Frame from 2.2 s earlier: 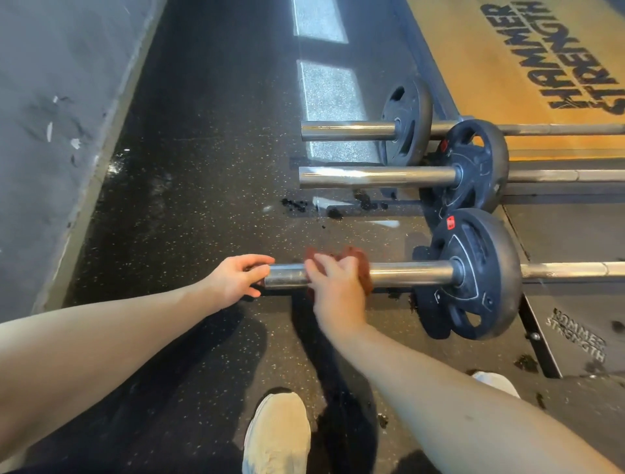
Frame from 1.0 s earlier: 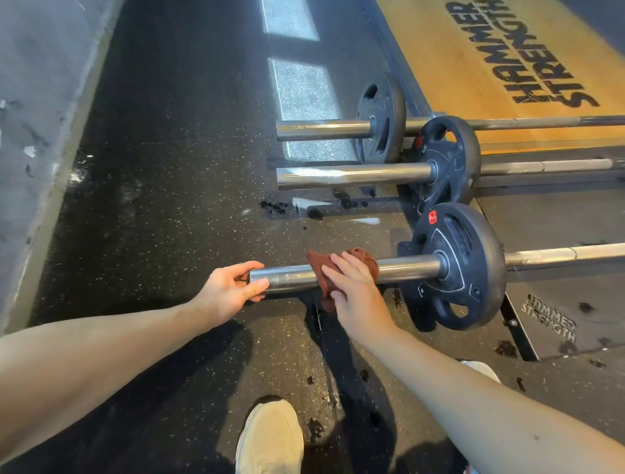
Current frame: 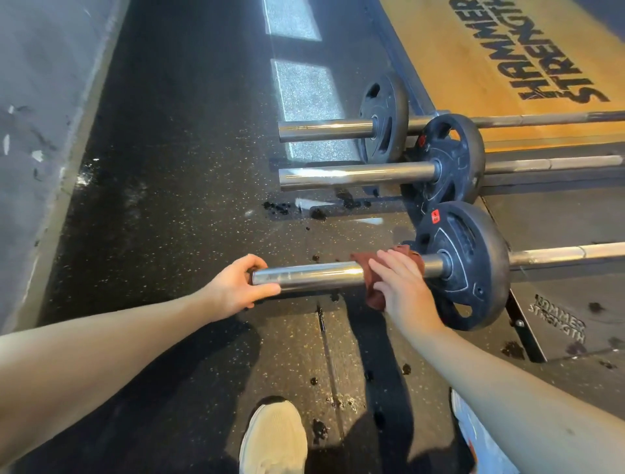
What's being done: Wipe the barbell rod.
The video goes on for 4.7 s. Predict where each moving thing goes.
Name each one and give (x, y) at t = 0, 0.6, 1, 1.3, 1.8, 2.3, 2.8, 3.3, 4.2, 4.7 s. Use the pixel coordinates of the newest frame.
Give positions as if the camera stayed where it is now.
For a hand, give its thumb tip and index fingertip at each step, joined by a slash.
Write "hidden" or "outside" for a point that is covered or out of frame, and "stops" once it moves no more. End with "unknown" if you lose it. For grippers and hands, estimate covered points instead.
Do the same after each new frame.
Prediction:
reddish-brown towel: (386, 272) (388, 268) (323, 273) (411, 267) (290, 276) (406, 269) (399, 266) (387, 267) (282, 273) (409, 267)
left hand: (277, 288)/(269, 271) (287, 291)/(273, 275) (282, 286)/(270, 274) (274, 282)/(271, 270) (248, 257)/(255, 269) (283, 274)/(273, 273) (280, 256)/(269, 272) (279, 260)/(274, 270) (251, 258)/(257, 264) (277, 264)/(273, 269)
right hand: (381, 283)/(373, 263) (377, 280)/(371, 260) (320, 289)/(310, 269) (399, 281)/(397, 257) (286, 294)/(274, 269) (399, 287)/(394, 263) (394, 277)/(389, 254) (357, 289)/(356, 261) (265, 294)/(255, 264) (407, 283)/(401, 257)

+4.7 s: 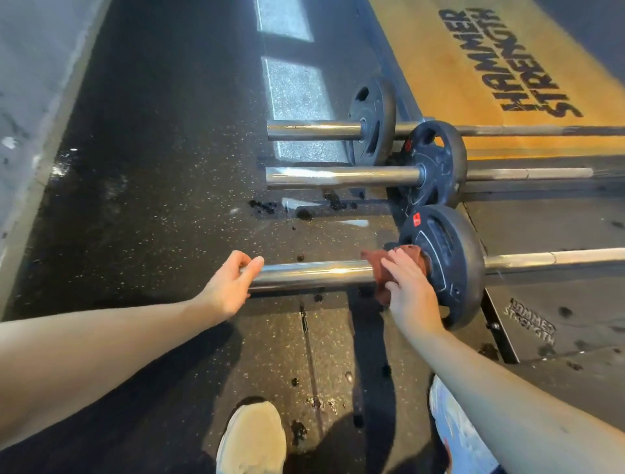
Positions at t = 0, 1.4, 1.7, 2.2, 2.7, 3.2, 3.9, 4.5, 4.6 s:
reddish-brown towel: (392, 268) (382, 270) (306, 272) (306, 274) (399, 266) (358, 271) (265, 275) (370, 269) (320, 273)
left hand: (261, 262)/(257, 267) (262, 297)/(289, 262) (259, 302)/(280, 254) (224, 298)/(248, 258) (258, 301)/(269, 247) (265, 295)/(291, 259) (237, 292)/(251, 249) (236, 295)/(255, 266) (232, 294)/(251, 260)
right hand: (389, 283)/(384, 258) (372, 281)/(367, 258) (287, 292)/(284, 268) (274, 294)/(265, 281) (404, 282)/(401, 259) (363, 285)/(355, 265) (252, 296)/(244, 274) (344, 293)/(343, 262) (291, 297)/(288, 262)

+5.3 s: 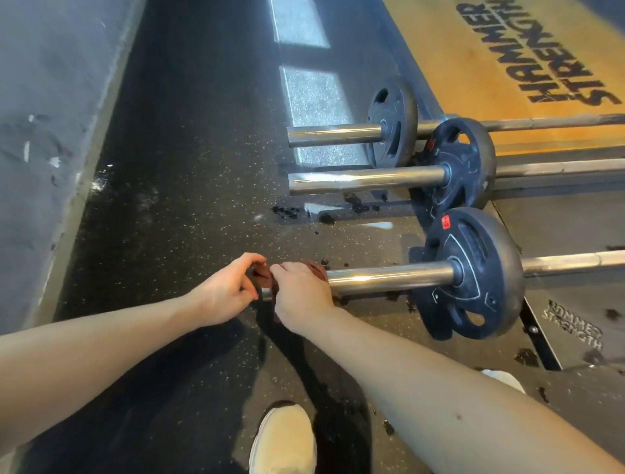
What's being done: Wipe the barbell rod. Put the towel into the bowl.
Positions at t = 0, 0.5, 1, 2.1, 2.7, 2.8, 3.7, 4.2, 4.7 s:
reddish-brown towel: (288, 278) (343, 272) (560, 238) hidden hidden hidden hidden hidden outside
left hand: (251, 293)/(265, 257) (281, 243)/(302, 234) (540, 221)/(553, 210) unknown
right hand: (282, 295)/(274, 272) (367, 265)/(344, 246) (600, 212)/(594, 198) unknown

